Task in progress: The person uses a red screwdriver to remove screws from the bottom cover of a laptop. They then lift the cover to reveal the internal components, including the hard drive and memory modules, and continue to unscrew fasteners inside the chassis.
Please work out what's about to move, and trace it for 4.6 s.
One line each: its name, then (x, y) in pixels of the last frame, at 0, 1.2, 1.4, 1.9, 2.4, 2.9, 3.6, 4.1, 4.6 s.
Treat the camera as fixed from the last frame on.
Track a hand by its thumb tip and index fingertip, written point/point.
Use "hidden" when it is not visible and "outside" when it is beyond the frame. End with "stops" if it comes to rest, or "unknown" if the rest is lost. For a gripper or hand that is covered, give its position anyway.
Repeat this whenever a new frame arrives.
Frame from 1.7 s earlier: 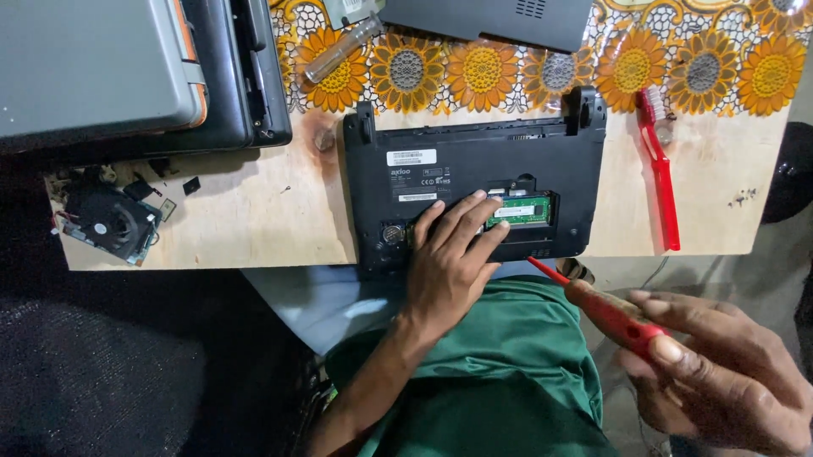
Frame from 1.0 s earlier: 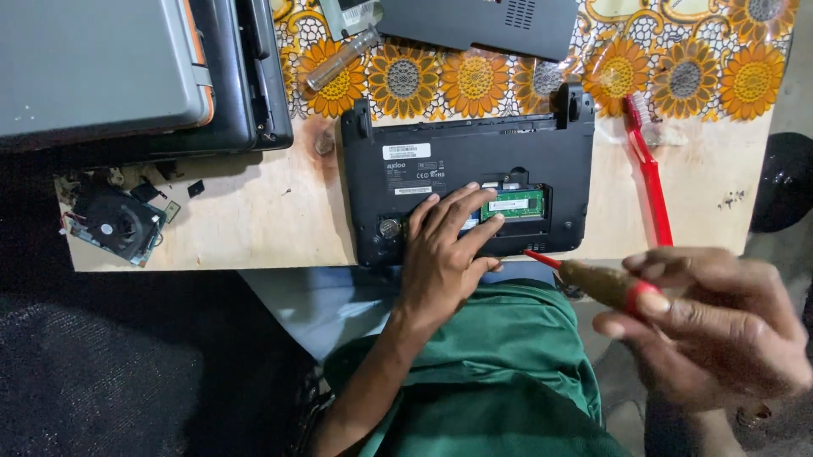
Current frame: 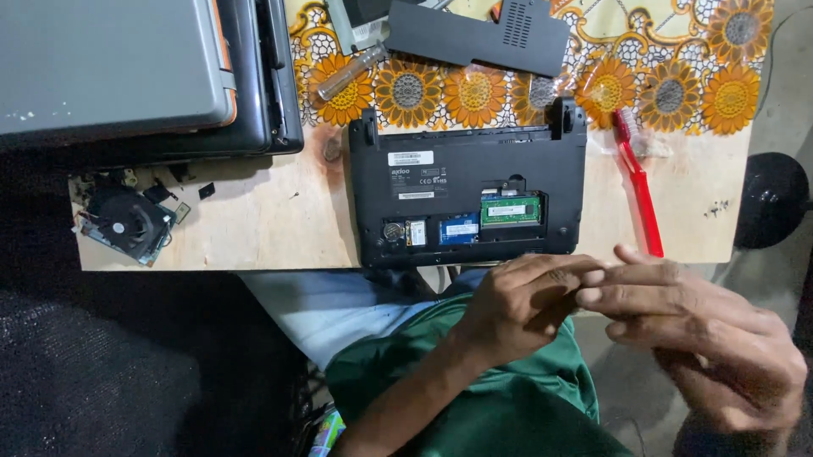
red screwdriver: hidden (601, 283) (604, 275) (602, 294) (600, 267) (581, 276) (591, 279) (598, 279) (594, 272)
left hand: (582, 296)/(592, 272) (588, 286)/(585, 270) (600, 292)/(597, 254) (584, 301)/(608, 266) (631, 284)/(585, 263) (555, 284)/(616, 289) (608, 304)/(631, 268) (613, 294)/(596, 271) (572, 294)/(622, 256)
right hand: (664, 361)/(614, 343) (646, 345)/(652, 314) (610, 316)/(649, 285) (687, 308)/(643, 321) (595, 326)/(684, 273) (687, 356)/(610, 333) (656, 327)/(611, 325) (629, 356)/(647, 286) (681, 316)/(628, 308)

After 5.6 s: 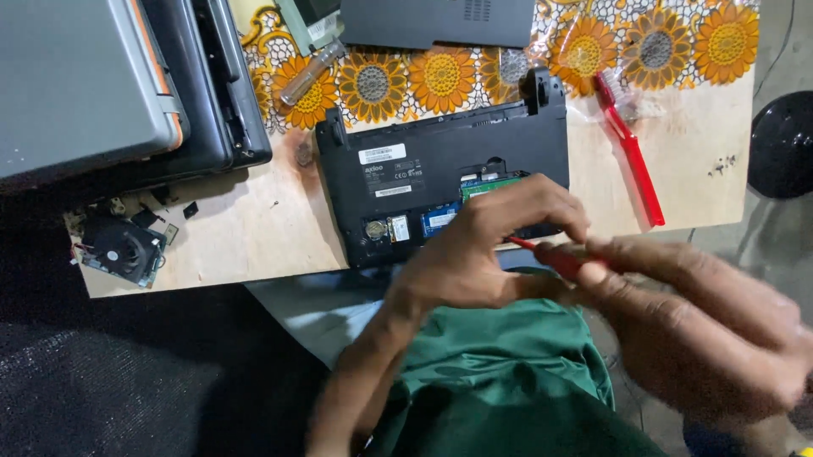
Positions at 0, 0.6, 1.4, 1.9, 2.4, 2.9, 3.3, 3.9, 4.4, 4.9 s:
red screwdriver: (559, 258) (576, 267) (581, 267) (583, 272) (544, 273) (584, 291) (564, 260) (562, 288) (573, 277) (586, 266)
left hand: (579, 296)/(586, 245) (601, 293)/(568, 251) (604, 299)/(575, 259) (600, 290)/(584, 259) (521, 263)/(550, 256) (521, 259)/(542, 251) (536, 260)/(529, 235) (524, 297)/(532, 223) (617, 323)/(653, 320) (646, 319)/(625, 287)
right hand: (581, 273)/(583, 274) (630, 309)/(628, 264) (626, 338)/(615, 317) (607, 312)/(610, 296) (625, 353)/(601, 337) (694, 353)/(643, 359) (582, 314)/(597, 263) (550, 286)/(546, 266) (591, 294)/(611, 293) (553, 288)/(546, 262)

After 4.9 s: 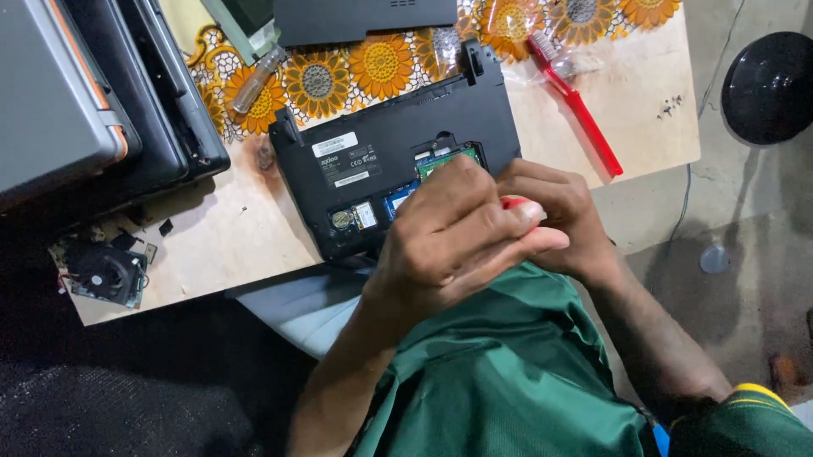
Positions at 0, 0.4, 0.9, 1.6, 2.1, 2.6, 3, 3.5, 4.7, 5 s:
red screwdriver: (513, 206) (546, 250) (537, 252) (511, 224) (509, 227) (503, 222) (502, 207) (466, 216) (511, 221) (510, 222)
left hand: (565, 240)/(535, 211) (529, 267)/(543, 262) (570, 275)/(535, 246) (494, 256)/(511, 224) (483, 255)/(555, 202) (524, 240)/(498, 216) (496, 242)/(526, 184) (488, 221)/(488, 210) (529, 234)/(513, 211) (535, 219)/(502, 212)
right hand: (492, 235)/(491, 215) (500, 254)/(494, 209) (545, 274)/(515, 190) (481, 253)/(534, 232) (557, 305)/(541, 287) (492, 276)/(513, 204) (538, 294)/(504, 248) (520, 288)/(468, 245) (532, 285)/(524, 211) (557, 282)/(521, 248)

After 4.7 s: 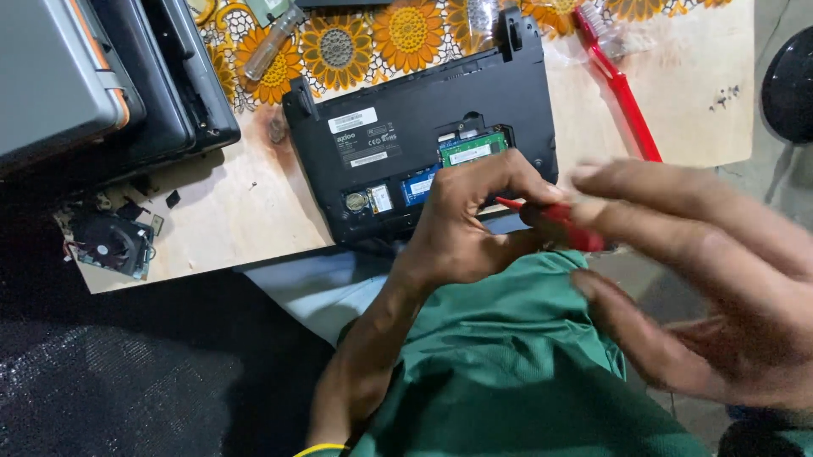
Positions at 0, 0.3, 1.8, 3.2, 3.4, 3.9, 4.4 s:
red screwdriver: (551, 221) (549, 222) (522, 213) (527, 227) (523, 215) (545, 221) (558, 208)
left hand: (567, 236)/(552, 208) (579, 220)/(540, 210) (546, 226)/(554, 205) (568, 258)/(574, 212) (533, 269)/(573, 212) (574, 242)/(553, 212) (556, 232)/(583, 199)
right hand: (574, 297)/(572, 213) (599, 294)/(562, 253) (629, 341)/(565, 321) (530, 291)/(522, 250) (576, 287)/(545, 277) (613, 265)/(577, 232) (580, 250)/(591, 196)

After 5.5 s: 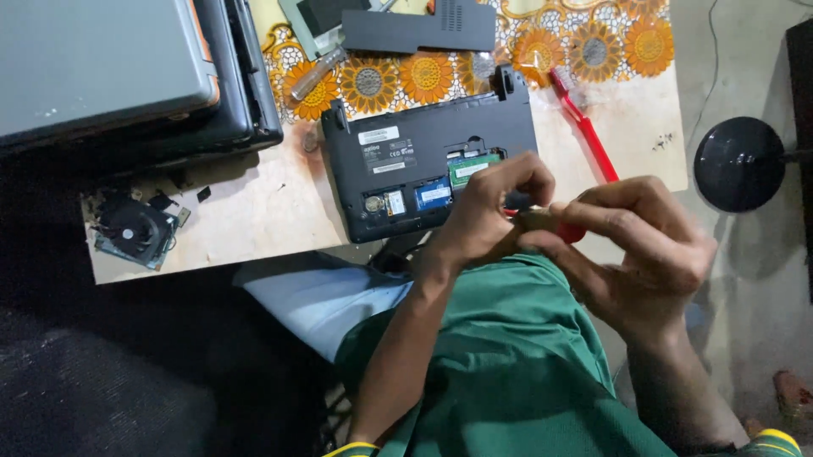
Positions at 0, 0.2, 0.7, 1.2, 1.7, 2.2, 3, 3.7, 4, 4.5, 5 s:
red screwdriver: (542, 222) (530, 213) (521, 219) (533, 219) (532, 222) (547, 210) (541, 213) (547, 207) (558, 215) (528, 200) (533, 202)
left hand: (570, 241)/(543, 207) (530, 241)/(549, 195) (547, 232)/(554, 209) (544, 238)/(547, 207) (500, 220)/(524, 213) (515, 211)/(522, 203) (506, 214)/(518, 204) (489, 210)/(510, 198) (509, 211)/(518, 198) (483, 185)/(483, 172) (361, 121)/(317, 101)
right hand: (523, 246)/(561, 209) (531, 229)/(543, 213) (578, 238)/(557, 264) (530, 248)/(557, 196) (560, 258)/(536, 251) (545, 224)/(577, 179) (586, 233)/(556, 235) (577, 178)/(542, 199) (577, 200)/(552, 223) (553, 211)/(543, 229) (553, 219)/(548, 241)

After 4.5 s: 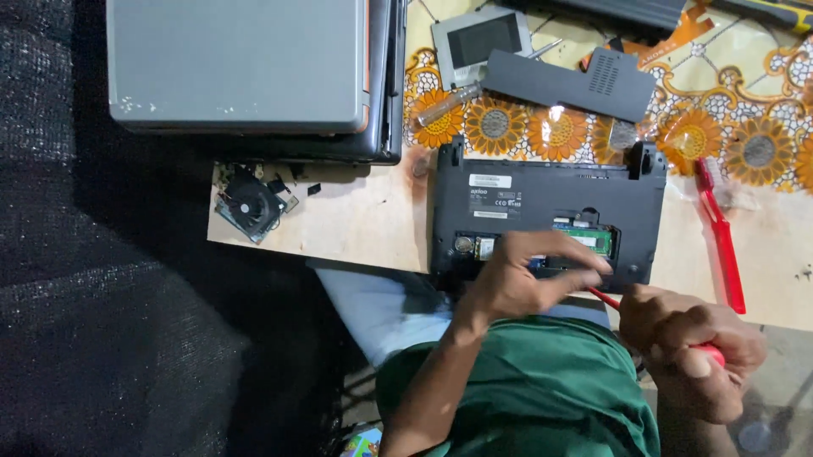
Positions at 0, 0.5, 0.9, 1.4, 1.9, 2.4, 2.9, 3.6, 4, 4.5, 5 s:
red screwdriver: (654, 326) (668, 342) (672, 358) (675, 368) (785, 383) (778, 291) (744, 264) (703, 241) (704, 250) (710, 234) (677, 239)
black Axioo laptop with open memory bay: (546, 225) (544, 224) (549, 226) (545, 238) (519, 286) (518, 304) (522, 302) (531, 300) (519, 298) (521, 297) (526, 298)
left hand: (597, 278)/(602, 267) (481, 168)/(444, 136) (466, 168)/(447, 138) (457, 183)/(437, 148) (445, 218)/(435, 184) (442, 248)/(430, 213) (445, 245)/(432, 214) (527, 251)/(523, 226) (603, 270)/(591, 243) (609, 263)/(591, 245) (593, 275)/(590, 247)
right hand: (687, 357)/(660, 360) (693, 379)/(669, 384) (688, 398)/(667, 402) (683, 411)/(659, 407) outside outside (805, 296)/(757, 282) (731, 278)/(691, 250) (748, 245)/(702, 242) (746, 261)/(728, 237) (739, 219)/(679, 238)

